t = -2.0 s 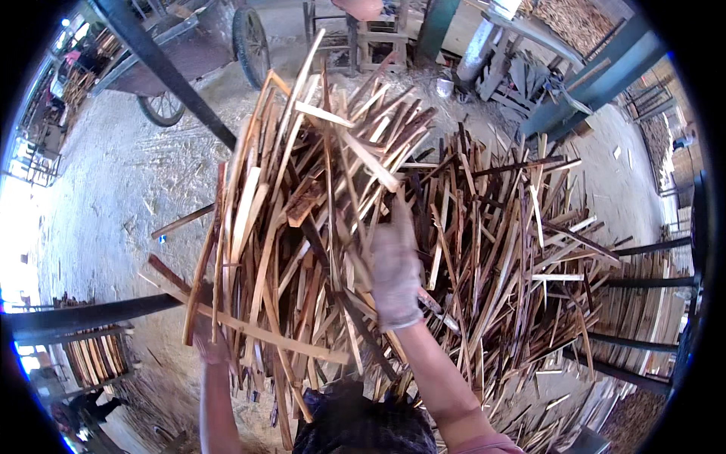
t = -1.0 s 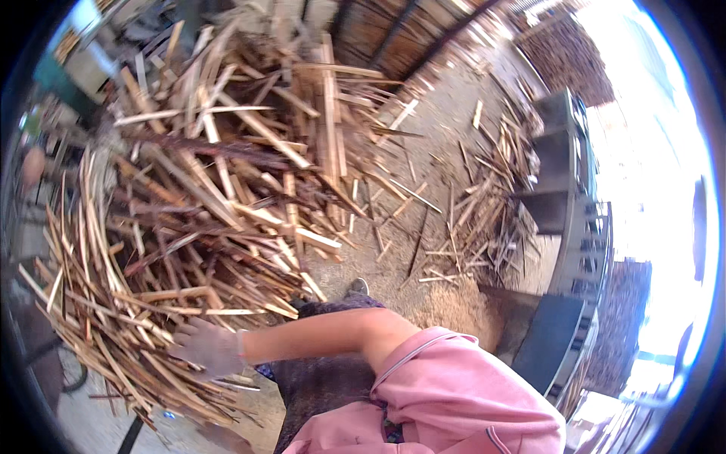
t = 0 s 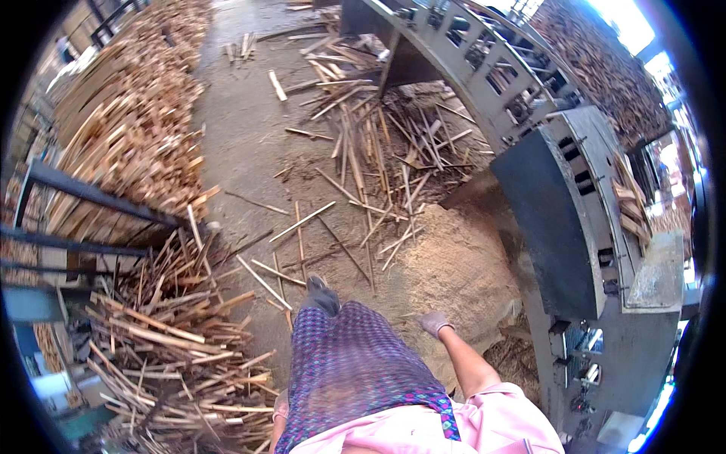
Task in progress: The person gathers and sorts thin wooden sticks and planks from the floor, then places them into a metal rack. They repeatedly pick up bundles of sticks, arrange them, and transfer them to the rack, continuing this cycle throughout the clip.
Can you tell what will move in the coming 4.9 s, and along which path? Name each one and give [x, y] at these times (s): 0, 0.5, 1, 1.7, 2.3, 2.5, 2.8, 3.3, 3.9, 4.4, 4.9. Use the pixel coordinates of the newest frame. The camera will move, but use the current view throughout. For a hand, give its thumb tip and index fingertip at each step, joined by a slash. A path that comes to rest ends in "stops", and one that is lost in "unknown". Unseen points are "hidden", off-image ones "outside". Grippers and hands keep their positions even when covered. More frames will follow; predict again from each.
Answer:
narrow pale plank: hidden hidden [414, 138] [414, 138] [398, 146] [406, 150] [402, 146] [403, 145] [342, 114] [302, 104] [340, 114]
left hand: [284, 388]/[288, 390] [234, 286]/[240, 295] [226, 221]/[229, 230] [274, 110]/[270, 116] [312, 127]/[313, 131] [315, 115]/[317, 119] [322, 122]/[321, 129] [324, 118]/[323, 125] [325, 126]/[323, 133] [307, 107]/[303, 103] [343, 124]/[337, 122]
right hand: [412, 318]/[418, 316] [385, 255]/[387, 260] [367, 190]/[373, 202] [376, 133]/[379, 142] [389, 152]/[397, 154] [399, 155]/[408, 158] [396, 161]/[402, 162] [396, 156]/[404, 161] [336, 132]/[338, 137] [301, 108]/[297, 110] [332, 124]/[329, 130]

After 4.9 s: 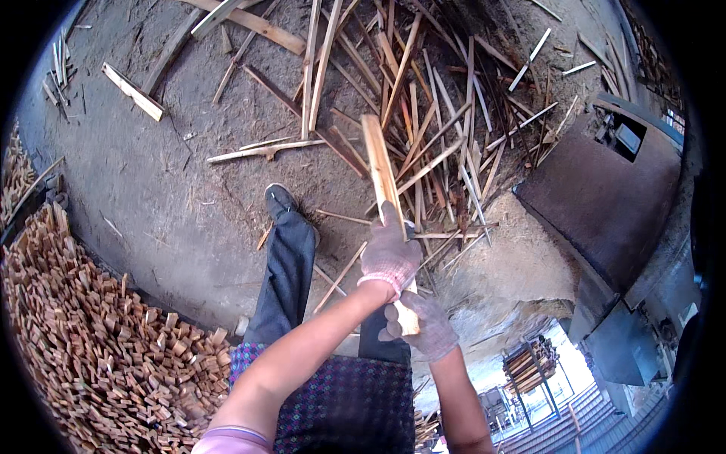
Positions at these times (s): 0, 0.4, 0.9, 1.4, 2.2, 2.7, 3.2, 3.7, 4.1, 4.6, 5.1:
narrow pale plank: [389, 218] [314, 152] [395, 243] [278, 107] outside stops
small bunch of thin sticks: hidden hidden hidden hidden hidden hidden [369, 218] [407, 237] [381, 213] [412, 161] [421, 174]
left hand: [402, 242]/[376, 204] [341, 164]/[320, 142] [416, 270]/[378, 228] [260, 324]/[241, 300] [260, 303]/[250, 285] [336, 257]/[333, 226] [357, 240]/[354, 232] [426, 262]/[415, 254] [410, 244]/[400, 241] [410, 206]/[405, 200] [416, 221]/[409, 214]
right hand: [393, 301]/[386, 300] [346, 206]/[334, 211] [403, 334]/[396, 337] [318, 289]/[337, 282] [387, 296]/[394, 293] [423, 271]/[433, 271] [421, 254]/[426, 255] [409, 260]/[412, 259] [386, 289]/[387, 283] [335, 311]/[325, 319] [326, 303]/[320, 305]

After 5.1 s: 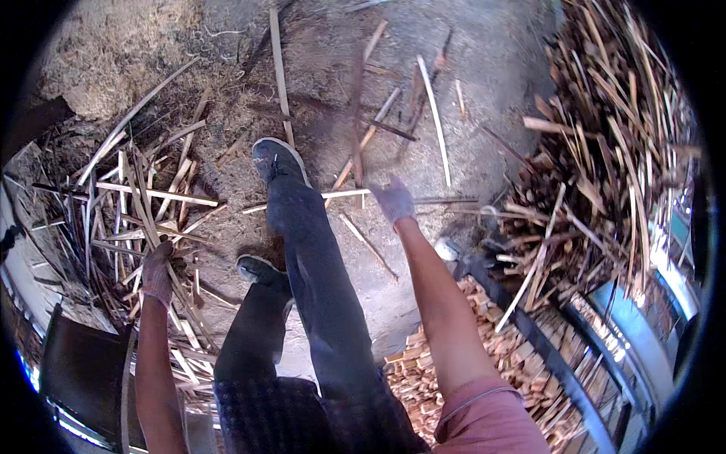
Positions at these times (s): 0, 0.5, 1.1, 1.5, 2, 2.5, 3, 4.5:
small bunch of thin sticks: [150, 227] [194, 219] [240, 155] [266, 127] [246, 179] [133, 230] [135, 266] hidden
left hand: [167, 242]/[171, 247] [222, 221]/[218, 227] [269, 153]/[257, 165] [292, 133]/[268, 130] [250, 192]/[236, 182] [131, 296]/[111, 277] [226, 334]/[223, 324] [174, 378]/[174, 358]
right hand: [371, 191]/[388, 180] [414, 208]/[407, 217] [433, 155]/[442, 152] [368, 123]/[376, 119] [255, 228]/[256, 206] [163, 339]/[149, 304] [225, 287]/[221, 252] [55, 212]/[46, 209]

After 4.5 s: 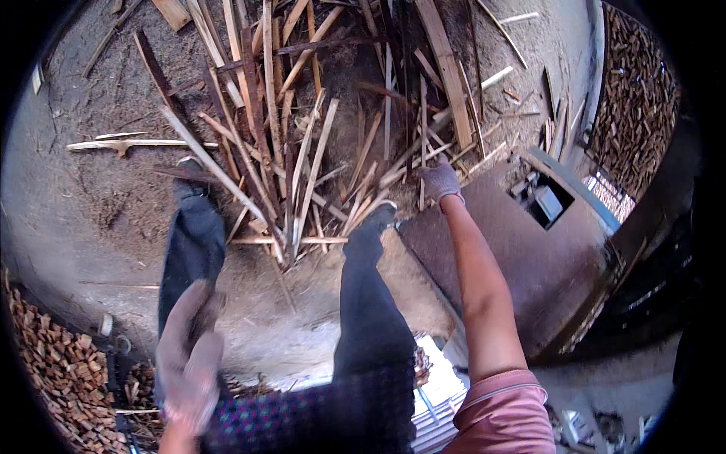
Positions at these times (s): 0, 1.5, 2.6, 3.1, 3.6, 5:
large bundle of wooden sticks: [284, 142] [284, 142] [284, 142] [284, 142] [284, 142] [297, 154]
left hand: [207, 332]/[202, 287] [181, 399]/[150, 362] [158, 397]/[151, 371] [146, 398]/[135, 370] [244, 402]/[219, 361] [215, 172]/[223, 168]
right hand: [424, 170]/[441, 161] outside unknown

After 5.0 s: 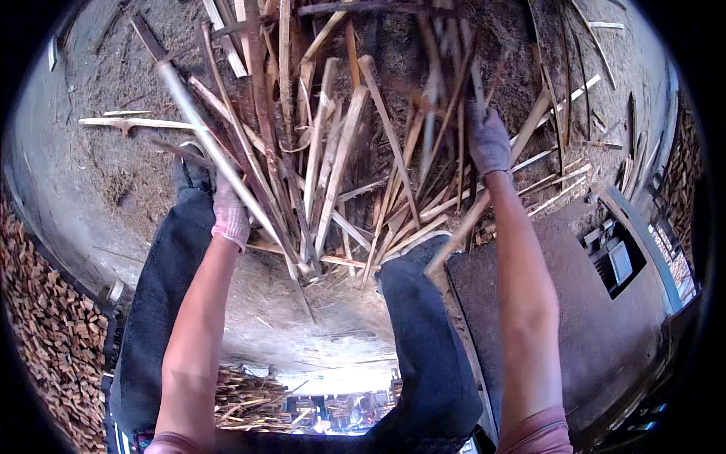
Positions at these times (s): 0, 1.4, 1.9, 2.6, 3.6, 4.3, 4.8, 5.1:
large bundle of wooden sticks: [329, 153] [320, 147] [305, 162] [179, 316] [94, 411] [266, 334] [300, 419] [279, 449]
left hand: [228, 163]/[242, 159] [257, 139]/[282, 144] [242, 148]/[274, 145] [214, 288]/[247, 274] unknown
right hand: [469, 107]/[484, 115] [397, 124]/[369, 128] [388, 133]/[361, 130] [410, 249]/[369, 229] outside [293, 398]/[259, 374] [287, 452]/[274, 430] outside

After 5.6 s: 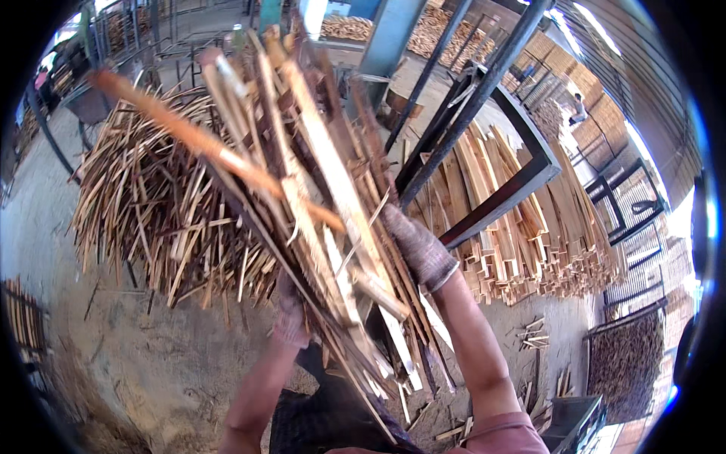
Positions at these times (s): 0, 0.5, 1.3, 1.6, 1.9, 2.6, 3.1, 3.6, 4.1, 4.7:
large bundle of wooden sticks: [323, 216] [357, 196] [340, 206] [339, 207] [345, 210] [341, 218] stops
dark bark strip: hidden [391, 121] [391, 121] [391, 121] [391, 121] [327, 95] [345, 145] hidden hidden hidden
left hand: [295, 284]/[311, 253] [341, 219]/[334, 200] [336, 251]/[327, 225] [366, 220]/[350, 193] [383, 155]/[374, 135] [330, 106]/[324, 110] [335, 143]/[318, 141] [235, 292]/[246, 261] [236, 313]/[242, 294] [294, 328]/[286, 324]
right hand: [390, 205]/[369, 226] [379, 216]/[382, 206] [353, 220]/[372, 229] [361, 217]/[384, 219] [355, 218]/[375, 215] [353, 222]/[374, 220] [356, 209]/[376, 208] [296, 426]/[301, 433] outside outside

